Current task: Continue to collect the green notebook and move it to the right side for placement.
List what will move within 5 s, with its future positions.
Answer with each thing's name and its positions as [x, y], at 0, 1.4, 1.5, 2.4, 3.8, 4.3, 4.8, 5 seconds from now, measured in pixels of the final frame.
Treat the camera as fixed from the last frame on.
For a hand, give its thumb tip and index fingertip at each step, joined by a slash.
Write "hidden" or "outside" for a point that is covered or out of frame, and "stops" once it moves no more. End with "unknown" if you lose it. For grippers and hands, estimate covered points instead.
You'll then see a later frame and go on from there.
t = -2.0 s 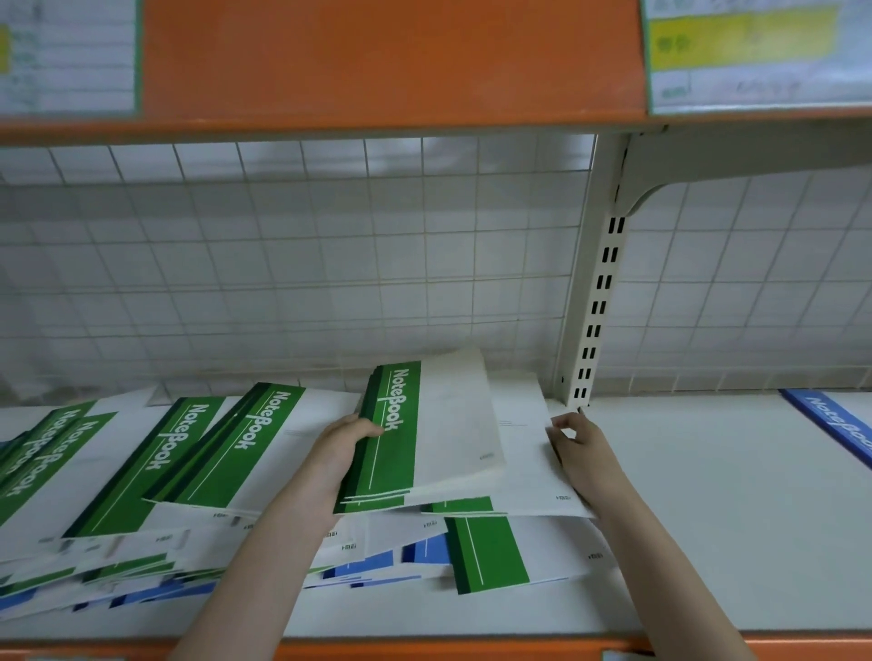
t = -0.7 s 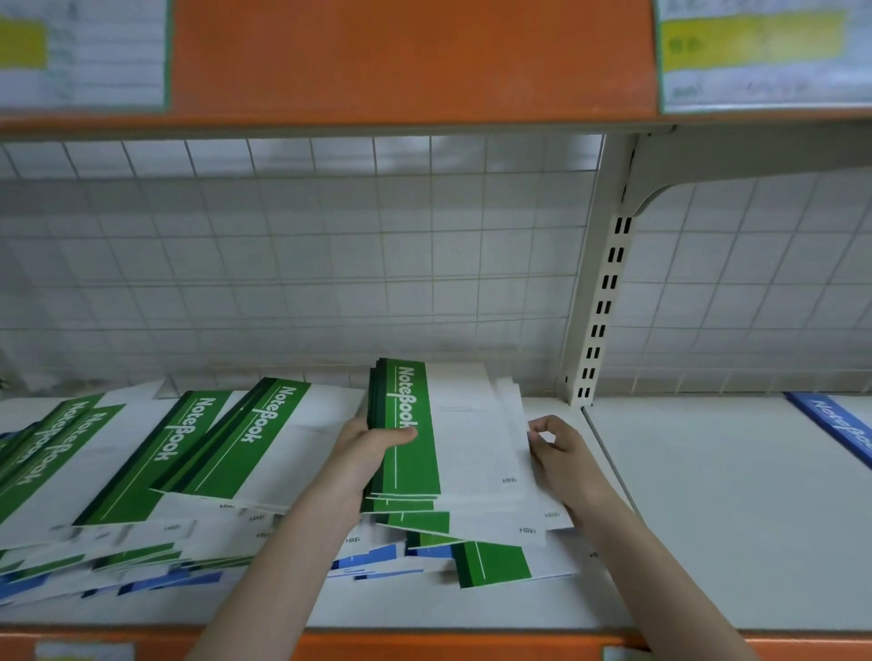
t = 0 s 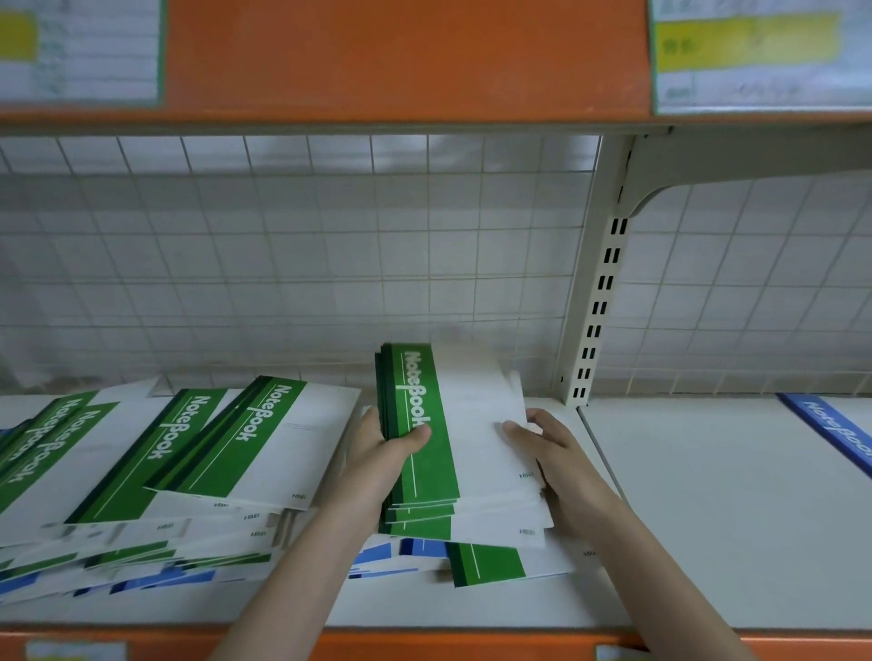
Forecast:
stack of green notebooks: [456, 433] [442, 395] [465, 404] outside outside outside outside outside
left hand: [429, 425]/[419, 400] [452, 413]/[427, 392] [469, 403]/[448, 389] outside outside outside outside outside
right hand: [502, 422]/[498, 424] [497, 404]/[503, 431] [513, 404]/[516, 429] outside outside outside outside outside

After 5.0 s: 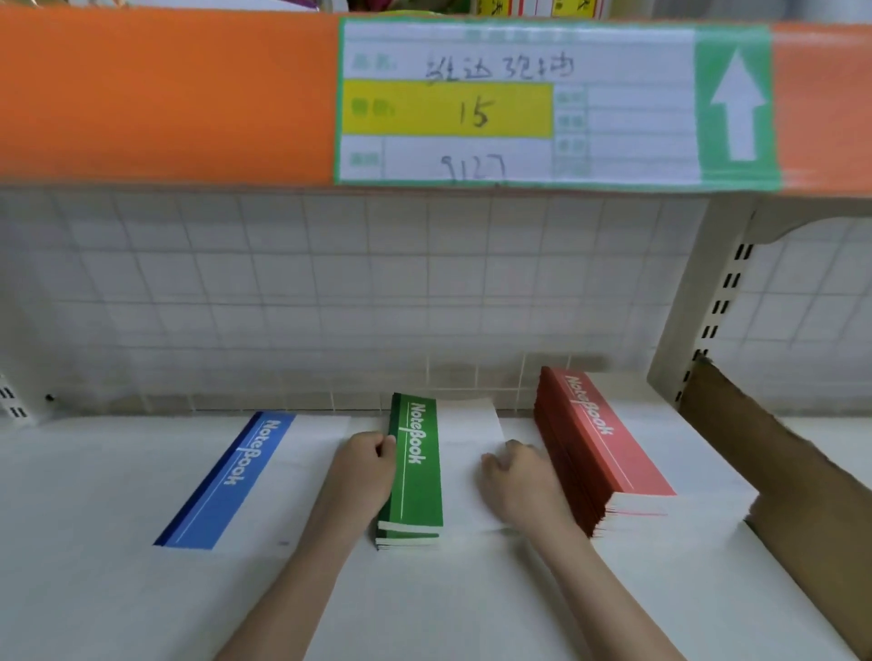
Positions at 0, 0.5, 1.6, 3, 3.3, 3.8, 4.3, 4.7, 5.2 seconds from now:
stack of green notebooks: [444, 463] [441, 466] [446, 471] [334, 493] hidden hidden hidden hidden hidden
left hand: [386, 431]/[390, 465] [383, 438]/[384, 473] [423, 556]/[403, 499] outside outside outside outside outside outside
right hand: [493, 448]/[501, 454] [483, 452]/[498, 477] [457, 549]/[498, 428] outside outside outside outside outside outside

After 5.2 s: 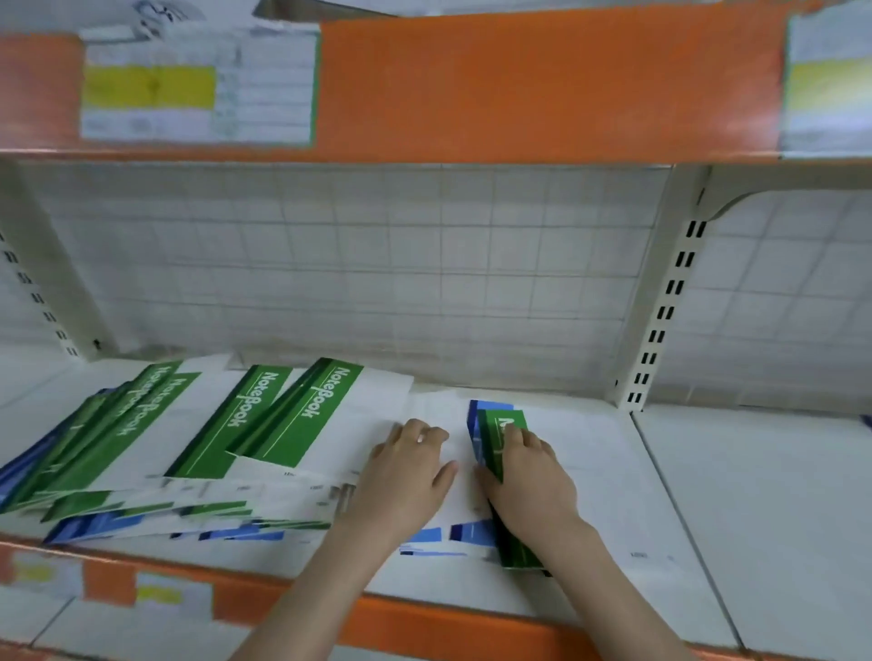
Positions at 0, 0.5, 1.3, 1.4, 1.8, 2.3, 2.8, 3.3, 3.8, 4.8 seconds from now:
stack of green notebooks: [561, 484] [545, 473] [391, 440] [374, 435] [359, 410] [356, 412] [354, 409] [357, 411] [334, 416] [329, 414]
left hand: [453, 451]/[447, 423] [444, 452]/[447, 437] [341, 425]/[357, 400] [325, 415]/[334, 396] [298, 386]/[316, 391] [314, 441]/[292, 404] [293, 391]/[300, 393] [289, 428]/[276, 407] [274, 390]/[279, 389] [277, 386]/[287, 376]
right hand: [479, 455]/[505, 428] [490, 425]/[492, 397] [333, 425]/[336, 399] [298, 460]/[331, 400] [343, 448]/[326, 379] [324, 442]/[327, 385] [294, 455]/[333, 383] [329, 441]/[330, 381] [247, 452]/[304, 390] [300, 437]/[302, 393]

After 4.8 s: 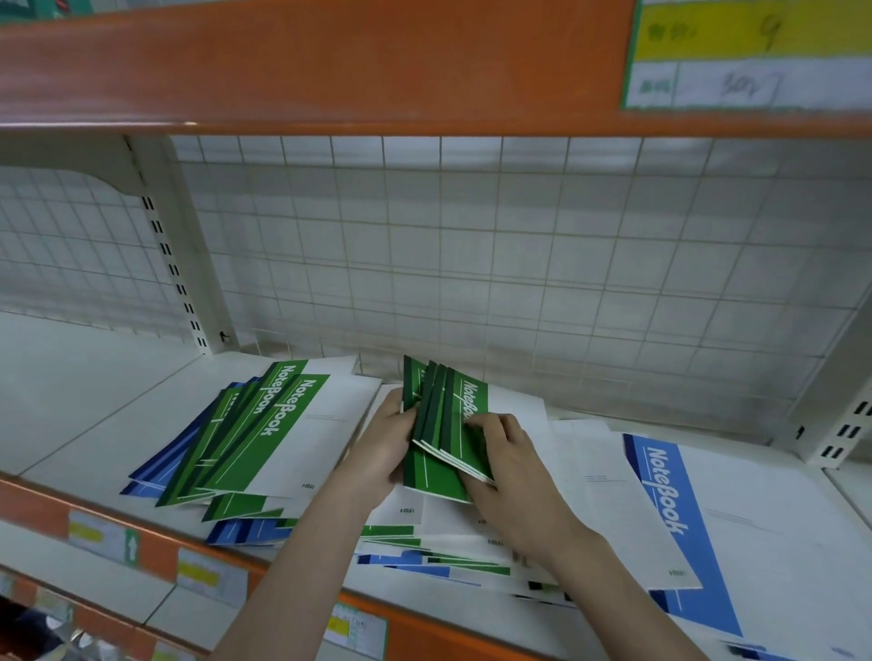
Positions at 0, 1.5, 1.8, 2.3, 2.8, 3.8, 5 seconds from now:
stack of green notebooks: [480, 436] [540, 400] [538, 403] [545, 445] [716, 515] hidden outside
left hand: [431, 401]/[436, 390] [520, 405]/[507, 388] [514, 416]/[503, 397] [505, 414]/[514, 417] [632, 458]/[659, 475] unknown
right hand: [460, 461]/[460, 412] [540, 405]/[541, 386] [539, 421]/[536, 406] [607, 421]/[599, 417] [798, 519]/[801, 538] unknown

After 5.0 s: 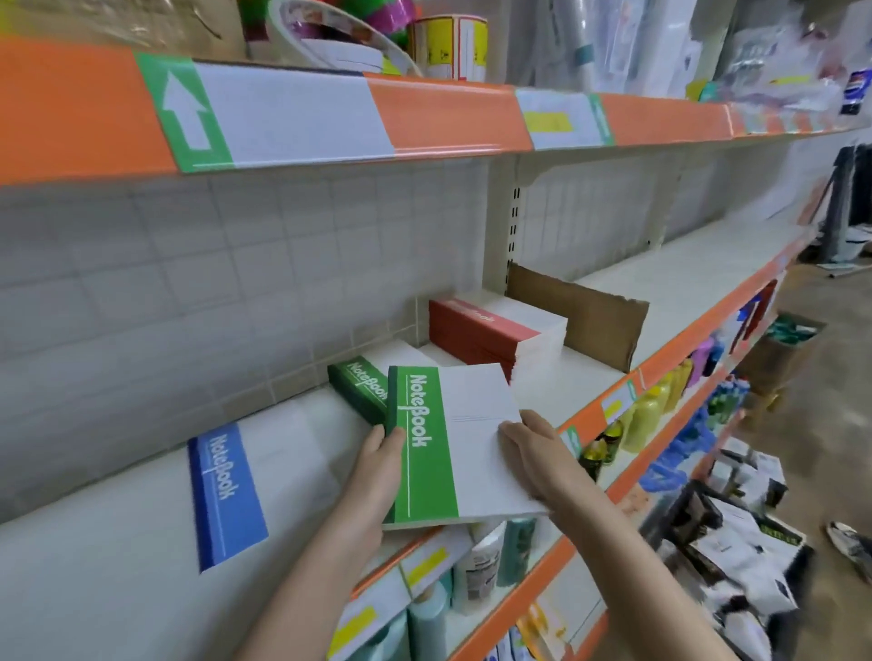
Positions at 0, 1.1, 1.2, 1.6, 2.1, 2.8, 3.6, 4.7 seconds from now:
stack of green notebooks: [458, 444] [424, 362] [424, 362] [423, 365] [421, 370] [419, 372] [419, 372] [389, 388]
left hand: [398, 427]/[395, 427] [362, 381]/[366, 402] [361, 382]/[366, 401] [362, 388]/[372, 405] [362, 390]/[372, 402] [354, 399]/[369, 416] [355, 389]/[374, 409] outside
right hand: [505, 424]/[494, 428] [425, 351]/[437, 360] [425, 353]/[444, 357] [426, 356]/[442, 366] [430, 357]/[437, 364] [430, 362]/[418, 362] [420, 368]/[416, 356] [126, 616]/[71, 588]

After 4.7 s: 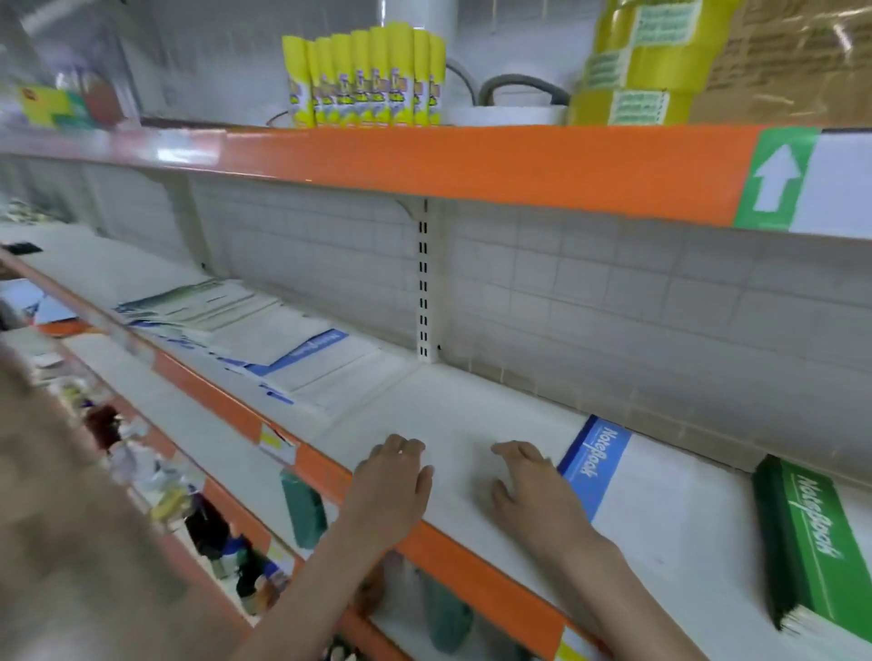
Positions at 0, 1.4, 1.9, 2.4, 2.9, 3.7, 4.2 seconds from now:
left hand: [430, 456]/[425, 433] [119, 360]/[118, 349] [122, 327]/[125, 319] [153, 292]/[162, 290] [188, 300]/[187, 290] [184, 276]/[195, 276] [182, 301]/[178, 292]
right hand: [495, 474]/[490, 436] [149, 347]/[154, 330] [143, 326]/[147, 313] [161, 290]/[170, 277] [182, 289]/[193, 276] [151, 298]/[179, 271] [176, 296]/[182, 270]

